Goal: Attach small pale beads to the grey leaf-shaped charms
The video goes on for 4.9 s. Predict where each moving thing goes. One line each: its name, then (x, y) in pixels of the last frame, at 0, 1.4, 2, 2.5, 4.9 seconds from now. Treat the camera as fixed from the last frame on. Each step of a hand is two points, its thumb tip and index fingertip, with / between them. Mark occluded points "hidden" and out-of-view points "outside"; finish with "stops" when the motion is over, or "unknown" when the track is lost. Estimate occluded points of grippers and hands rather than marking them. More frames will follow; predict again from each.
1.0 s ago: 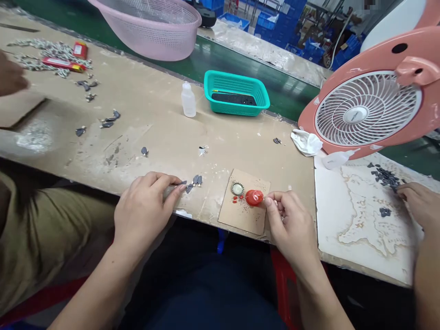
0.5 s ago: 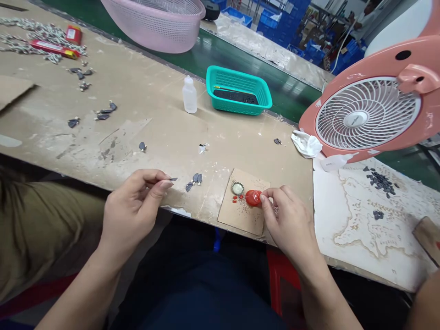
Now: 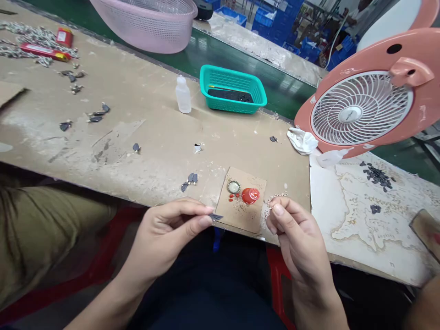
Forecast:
grey leaf-shaped charm: (217, 217) (245, 245) (243, 248) (243, 248) hidden
small pale bead: (269, 210) (256, 244) hidden hidden hidden
left hand: (210, 218)/(211, 214) (251, 249)/(252, 246) (248, 251)/(244, 244) (248, 250)/(246, 224) (201, 169)/(206, 158)
right hand: (276, 203)/(271, 212) (262, 242)/(259, 249) (260, 247)/(254, 257) (256, 246)/(250, 248) (294, 207)/(291, 209)

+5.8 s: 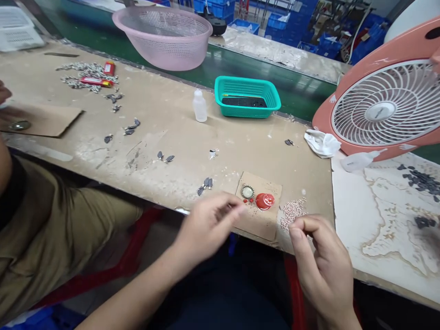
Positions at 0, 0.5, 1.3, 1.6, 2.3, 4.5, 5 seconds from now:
grey leaf-shaped charm: (201, 191) (209, 199) (230, 219) (259, 242) (268, 248) hidden (175, 159)
small pale bead: (289, 227) (273, 197) (279, 215) (280, 241) (270, 250) hidden hidden
left hand: (243, 208)/(243, 213) (202, 190)/(200, 193) (228, 222)/(224, 216) (259, 245)/(256, 240) (268, 256)/(267, 250) (182, 166)/(182, 153) (215, 179)/(216, 176)
right hand: (294, 230)/(290, 235) (277, 198)/(276, 202) (284, 207)/(283, 221) (286, 236)/(282, 244) (277, 252)/(274, 260) (312, 211)/(305, 208) (313, 211)/(308, 211)

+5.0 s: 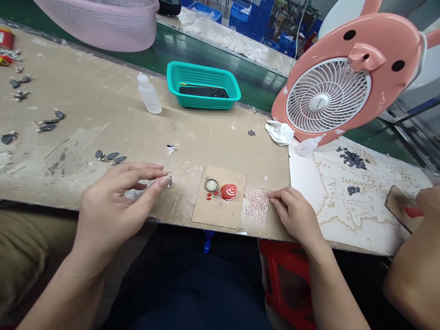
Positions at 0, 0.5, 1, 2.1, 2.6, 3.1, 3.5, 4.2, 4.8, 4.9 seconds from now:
grey leaf-shaped charm: (164, 182) (164, 182) (164, 182) hidden (207, 217) (227, 232) (228, 233) (227, 232) stops
small pale bead: hidden (254, 236) (237, 233) (232, 190) (233, 199) (237, 229) (232, 233) hidden hidden hidden
left hand: (165, 180)/(168, 176) (250, 237)/(251, 239) (227, 235)/(231, 242) (157, 179)/(162, 180) (199, 209)/(206, 212) (225, 223)/(226, 231) (226, 228)/(228, 234) (224, 230)/(226, 235) (230, 233)/(230, 225) (230, 232)/(229, 232)
right hand: (272, 198)/(269, 199) (256, 232)/(255, 234) (240, 234)/(237, 232) (236, 190)/(235, 193) (238, 196)/(235, 203) (244, 225)/(238, 230) (238, 235)/(232, 236) (235, 235)/(230, 236) (239, 230)/(234, 232) (237, 232)/(232, 233)

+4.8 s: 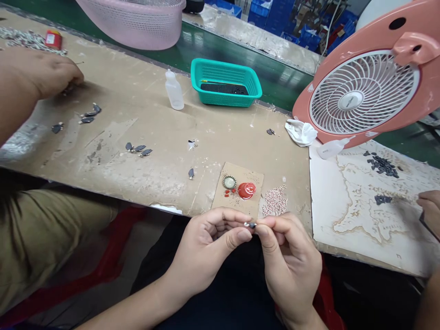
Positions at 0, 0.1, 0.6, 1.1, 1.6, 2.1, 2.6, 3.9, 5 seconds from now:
grey leaf-shaped charm: (252, 225) (250, 225) (246, 231) (220, 199) (183, 174) (152, 154) stops
grey leaf-shaped charm: (191, 172) (191, 172) (191, 172) (191, 172) (191, 172) (191, 172) (191, 172) hidden (237, 219)
small pale bead: hidden hidden hidden hidden hidden (291, 207) (259, 230) (253, 188) (249, 219)
left hand: (254, 230)/(254, 221) (253, 228)/(253, 229) (243, 227)/(246, 233) (216, 201)/(219, 201) (142, 148)/(134, 142) (224, 191)/(226, 192) (263, 227)/(255, 239) (188, 173)/(190, 174) (234, 216)/(239, 219)
right hand: (261, 227)/(256, 229) (259, 229)/(255, 229) (256, 232)/(250, 235) (267, 217)/(261, 211) (290, 201)/(285, 198) (296, 209)/(291, 210) (265, 231)/(260, 233) (257, 189)/(256, 192) (256, 214)/(252, 224)

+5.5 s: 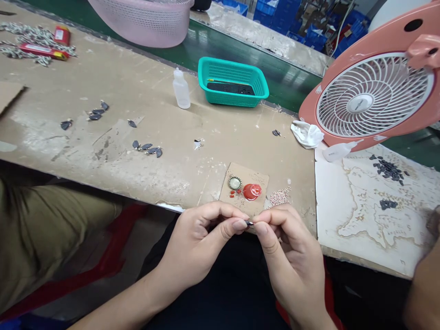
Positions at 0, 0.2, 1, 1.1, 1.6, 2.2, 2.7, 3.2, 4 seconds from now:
grey leaf-shaped charm: (249, 224) (249, 224) (248, 224) (251, 225) (249, 234) (251, 233) (225, 201) (191, 185) (140, 160)
left hand: (245, 221)/(252, 225) (246, 221)/(252, 225) (243, 223)/(249, 229) (246, 226)/(252, 227) (248, 232)/(247, 244) (245, 230)/(246, 239) (219, 201)/(222, 202) unknown
right hand: (259, 224)/(253, 229) (258, 224)/(251, 230) (257, 226)/(250, 230) (258, 225)/(252, 231) (256, 236)/(250, 241) (257, 233)/(252, 233) (279, 218)/(273, 210) (293, 189)/(290, 189) (269, 233)/(267, 231)

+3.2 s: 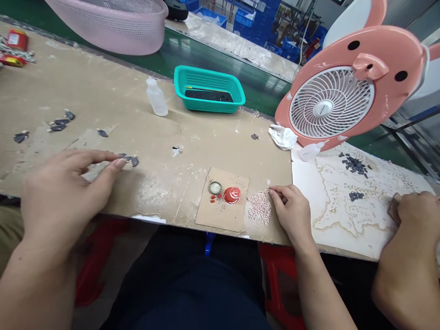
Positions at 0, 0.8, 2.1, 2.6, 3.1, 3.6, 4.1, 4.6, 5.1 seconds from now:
grey leaf-shaped charm: (171, 195) (113, 173) stops
grey leaf-shaped charm: (102, 133) (102, 133) hidden hidden (164, 196) (178, 211) (206, 227) (222, 237) (220, 239)
small pale bead: hidden (242, 231) (244, 227) (246, 217) (239, 196) (235, 194) (239, 216) (229, 237) (224, 237)
right hand: (272, 191)/(270, 191) (245, 237)/(241, 234) (248, 224)/(245, 228) (250, 213)/(246, 221) (243, 197)/(243, 200) (238, 195)/(240, 199) (244, 212)/(242, 220) (236, 234)/(233, 242) (231, 238)/(226, 242)

